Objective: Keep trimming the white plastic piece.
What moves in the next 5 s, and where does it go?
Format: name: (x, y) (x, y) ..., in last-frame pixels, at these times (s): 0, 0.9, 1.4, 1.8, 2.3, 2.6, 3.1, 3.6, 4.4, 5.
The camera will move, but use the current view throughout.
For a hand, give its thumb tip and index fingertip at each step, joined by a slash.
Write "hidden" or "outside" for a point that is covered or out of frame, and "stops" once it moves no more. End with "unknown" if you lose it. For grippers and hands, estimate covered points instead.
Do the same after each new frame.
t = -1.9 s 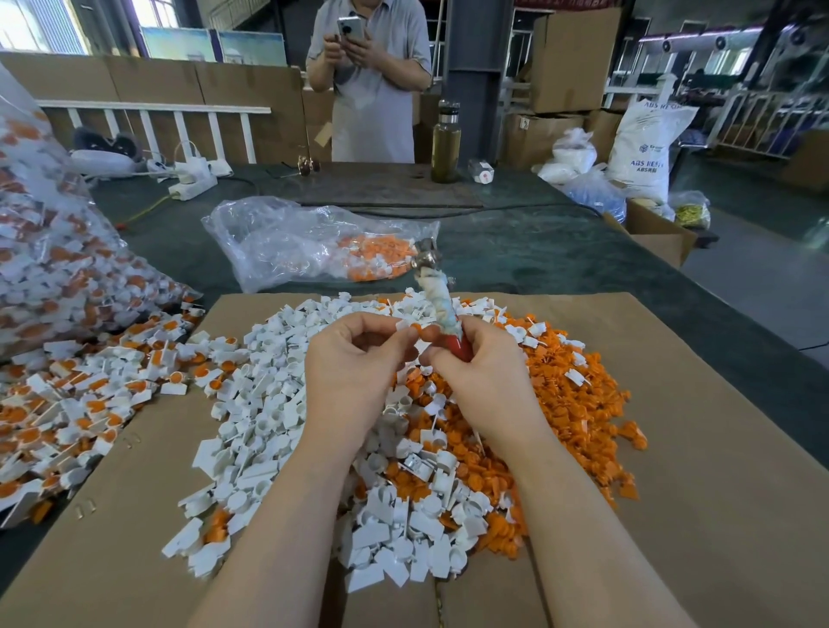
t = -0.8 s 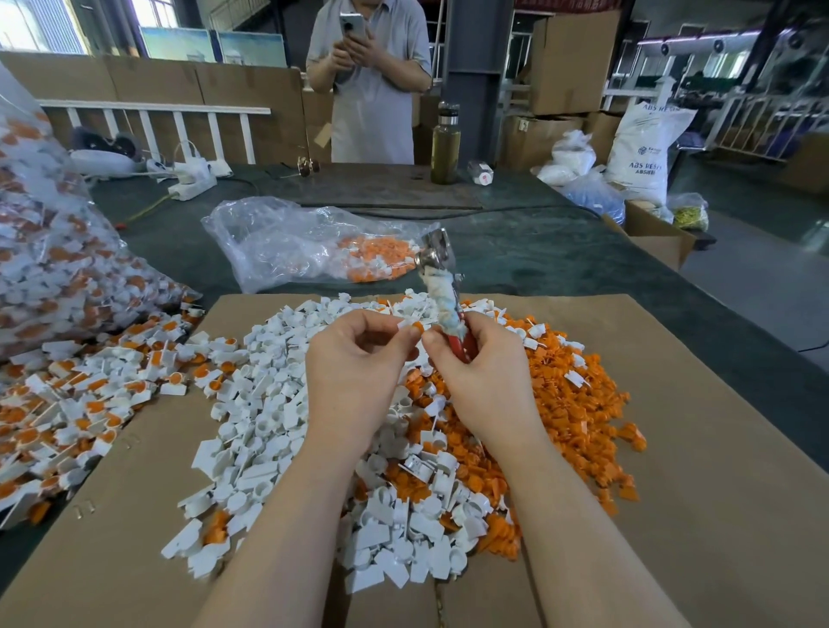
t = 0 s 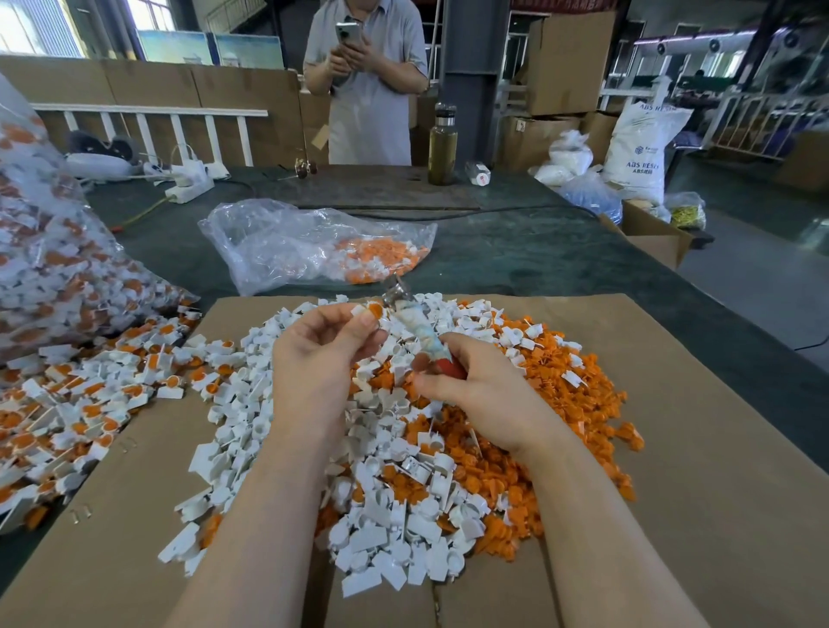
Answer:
red-handled taped metal pliers: (418, 325) (399, 343) (440, 313) (464, 306) (459, 306) (449, 309) (423, 313) (423, 307) (432, 305) (445, 298)
white plastic piece with orange insert: (368, 309) (350, 308) hidden hidden hidden hidden hidden hidden hidden hidden
small orange plastic insert: hidden hidden hidden hidden hidden hidden (410, 356) (411, 351) (414, 347) (423, 335)
small white plastic piece: hidden hidden hidden hidden hidden hidden hidden hidden (364, 345) (397, 335)
right hand: (408, 376)/(416, 371) (412, 390)/(397, 385) (438, 354)/(443, 366) (454, 342)/(461, 365) (450, 340)/(456, 361) (442, 345)/(450, 365) (411, 352)/(421, 348) (415, 347)/(421, 350) (421, 341)/(429, 350) (427, 332)/(435, 330)

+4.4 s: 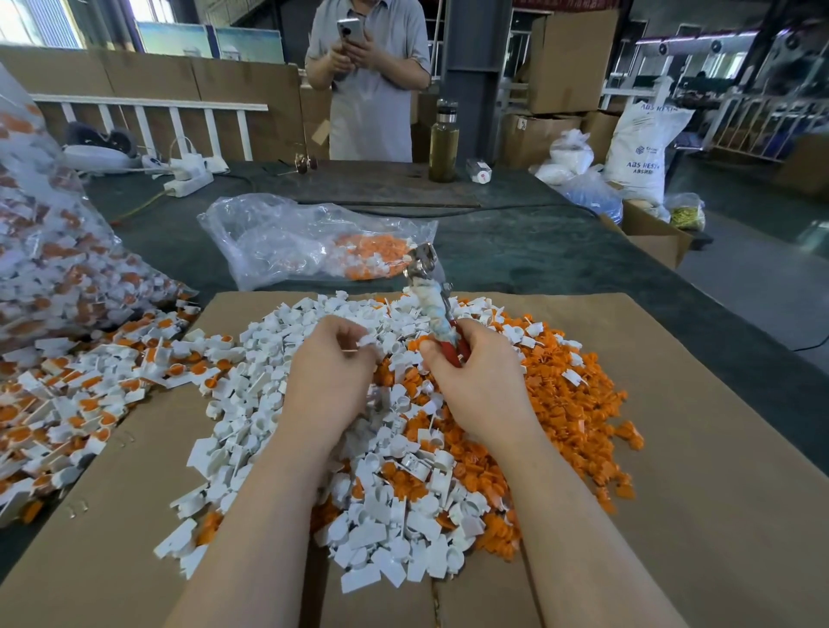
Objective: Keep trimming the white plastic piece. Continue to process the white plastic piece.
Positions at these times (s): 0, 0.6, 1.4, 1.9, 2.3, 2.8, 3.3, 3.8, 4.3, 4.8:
red-handled taped metal pliers: (434, 302) (447, 294) (456, 290) (432, 300) (433, 311) (412, 344) (404, 343) (426, 323) (442, 310) (440, 313)
small orange plastic insert: (416, 343) (425, 332) (433, 326) (423, 332) (396, 317) (372, 306) (361, 305) (210, 329) hidden hidden
small white plastic piece: (365, 341) (399, 332) (420, 328) (412, 331) (381, 319) (357, 310) (349, 308) (219, 332) (195, 335) hidden
left hand: (376, 341)/(366, 334) (411, 336)/(397, 322) (430, 332)/(422, 327) (422, 335)/(414, 331) (393, 323)/(386, 322) (368, 316)/(367, 314) (363, 314)/(360, 311) (224, 333)/(227, 321) (186, 334)/(196, 335) (395, 377)/(395, 367)
right hand: (423, 337)/(431, 346) (429, 328)/(437, 327) (432, 328)/(445, 327) (427, 340)/(431, 321) (424, 362)/(427, 354) (411, 398)/(415, 366) (412, 391)/(404, 389) (432, 365)/(434, 367) (443, 357)/(445, 355) (439, 355)/(447, 360)

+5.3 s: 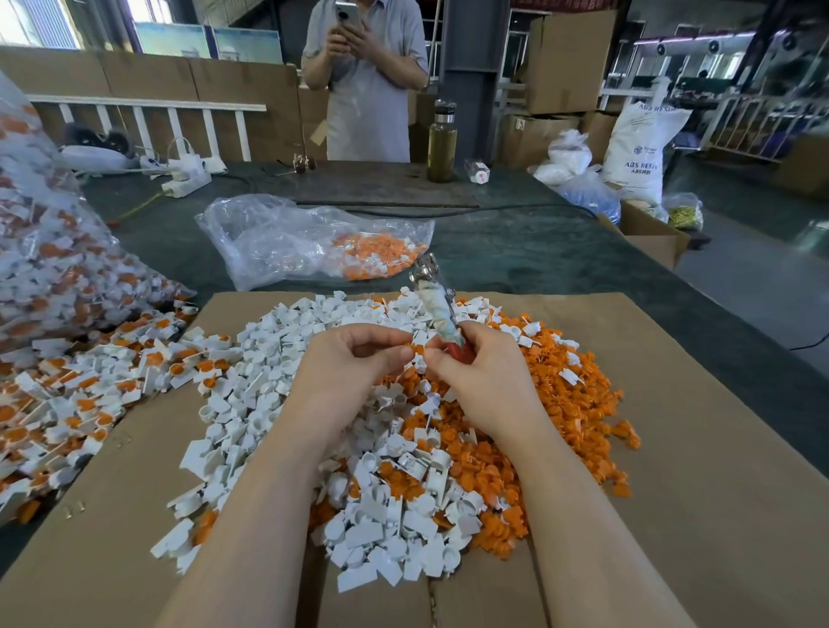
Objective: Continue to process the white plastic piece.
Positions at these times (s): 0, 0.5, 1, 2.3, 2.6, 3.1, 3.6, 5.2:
red-handled taped metal pliers: (437, 304) (428, 312) (442, 299) (437, 300) (427, 304) (429, 312) (406, 340) (438, 312)
small orange plastic insert: (416, 346) (419, 347) (422, 337) (424, 337) (421, 339) (391, 319) (365, 308) hidden
small white plastic piece: hidden hidden hidden (415, 336) (409, 335) (377, 317) (353, 309) hidden
left hand: (411, 350)/(411, 337) (412, 353)/(413, 335) (402, 386)/(393, 388) (423, 341)/(421, 333) (417, 337)/(413, 333) (389, 322)/(382, 316) (365, 312)/(360, 309) (183, 330)/(189, 320)
right hand: (425, 344)/(431, 352) (418, 349)/(424, 354) (427, 335)/(436, 350) (425, 338)/(434, 336) (424, 346)/(427, 347) (422, 366)/(419, 359) (408, 395)/(418, 390) (436, 353)/(440, 358)

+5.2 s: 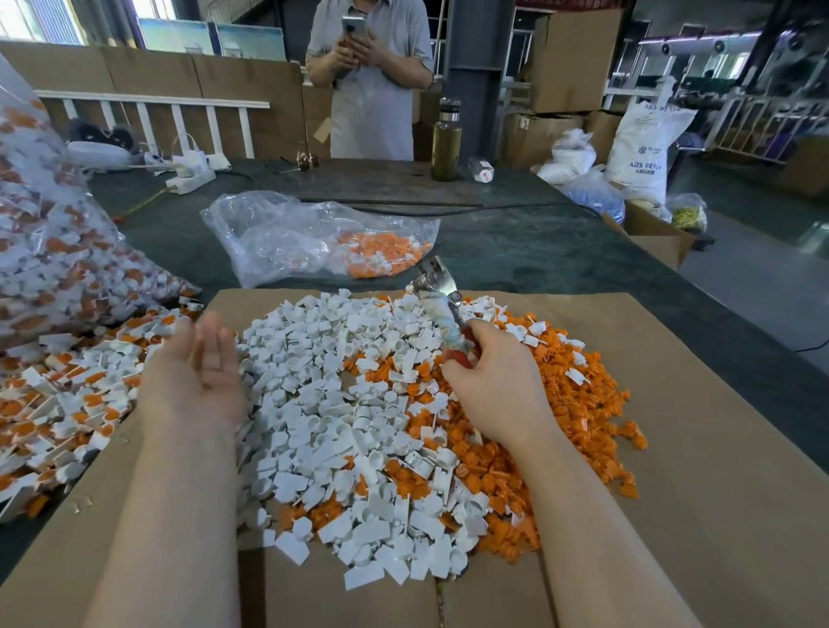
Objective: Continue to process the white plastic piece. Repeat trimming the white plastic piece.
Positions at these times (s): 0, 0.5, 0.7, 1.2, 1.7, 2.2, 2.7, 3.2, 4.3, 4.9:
red-handled taped metal pliers: (446, 311) (445, 309) (444, 309) (439, 310) (437, 302) (451, 294) (465, 285) (461, 288) stops
small orange plastic insert: hidden hidden hidden (417, 341) (422, 338) (429, 330) (439, 321) stops
small white plastic piece: hidden hidden hidden hidden hidden hidden (404, 335) (422, 335) (422, 323) (423, 324)
left hand: (191, 326)/(196, 316) (412, 381)/(418, 374) (411, 386)/(420, 368) (422, 344)/(419, 331) (424, 328)/(425, 330) (412, 335)/(399, 332) (419, 335)/(414, 342) (417, 328)/(420, 333) (428, 331)/(423, 320) (432, 331)/(427, 319)
right hand: (443, 352)/(447, 356) (445, 350)/(449, 353) (445, 352)/(454, 358) (432, 349)/(439, 353) (421, 339)/(428, 330) (431, 329)/(440, 325) (440, 321)/(450, 331) (437, 324)/(447, 333) stops

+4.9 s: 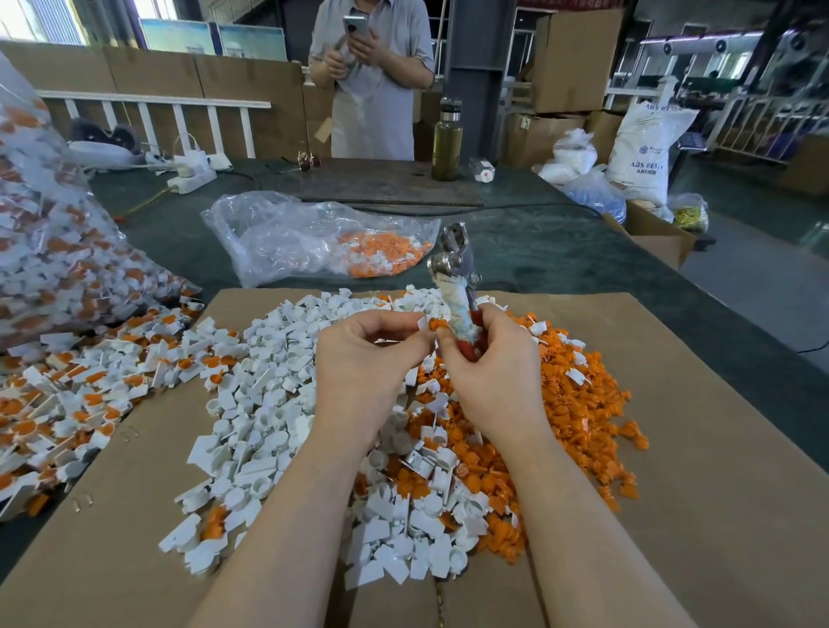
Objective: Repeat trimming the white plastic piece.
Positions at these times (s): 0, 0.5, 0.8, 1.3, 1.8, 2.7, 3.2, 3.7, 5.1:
red-handled taped metal pliers: (456, 289) (453, 290) (449, 291) (456, 294) (428, 329) (414, 338) (443, 318) (451, 316) (430, 312)
small orange plastic insert: (438, 324) (436, 329) (434, 325) (409, 313) (384, 301) (374, 302) hidden hidden hidden
small white plastic piece: (424, 324) (426, 329) (423, 324) (395, 311) (368, 303) (361, 305) (281, 315) (207, 325) hidden
left hand: (433, 331)/(428, 318) (435, 334)/(431, 322) (433, 331)/(428, 318) (405, 316)/(397, 309) (386, 307)/(374, 300) (378, 311)/(369, 304) unknown
right hand: (436, 329)/(449, 330) (437, 333)/(447, 332) (434, 331)/(443, 323) (438, 345)/(434, 332) (429, 391)/(427, 375) (427, 385)/(414, 388) (446, 359)/(445, 362) (453, 356)/(449, 356) (418, 346)/(432, 347)

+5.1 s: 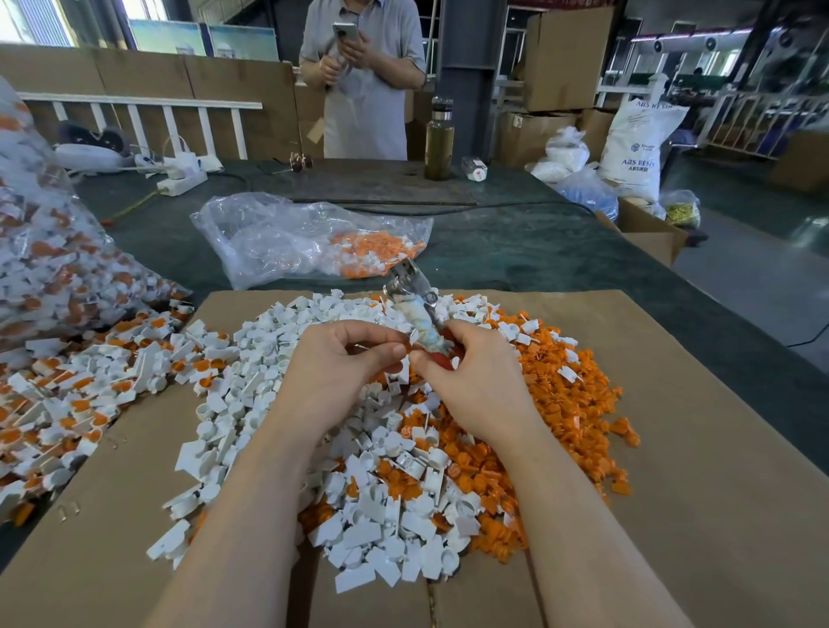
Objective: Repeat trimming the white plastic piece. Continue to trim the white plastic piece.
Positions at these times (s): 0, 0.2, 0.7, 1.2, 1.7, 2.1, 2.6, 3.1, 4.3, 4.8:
red-handled taped metal pliers: (420, 312) (421, 310) (426, 306) (431, 306) (438, 301) (446, 292) (445, 294) (445, 295) (447, 293) (429, 301)
small orange plastic insert: (411, 348) (412, 346) (411, 349) (413, 347) (417, 342) (417, 333) (419, 331) (419, 330) (425, 330) (416, 331)
small white plastic piece: hidden hidden hidden hidden (390, 341) (402, 331) (404, 335) (395, 322) (416, 329) (404, 327)
left hand: (401, 348)/(405, 339) (405, 351)/(410, 341) (386, 396)/(381, 379) (399, 390)/(393, 389) (394, 348)/(386, 338) (396, 339)/(402, 328) (393, 326)/(406, 329) (400, 323)/(400, 323) (420, 338)/(422, 332) (415, 328)/(410, 333)
right hand: (408, 347)/(422, 347) (412, 346)/(423, 345) (418, 341)/(429, 342) (419, 340)/(429, 344) (422, 337)/(433, 341) (423, 326)/(433, 333) (425, 327)/(433, 335) (422, 328)/(433, 330) (427, 337)/(446, 339) (423, 342)/(423, 328)

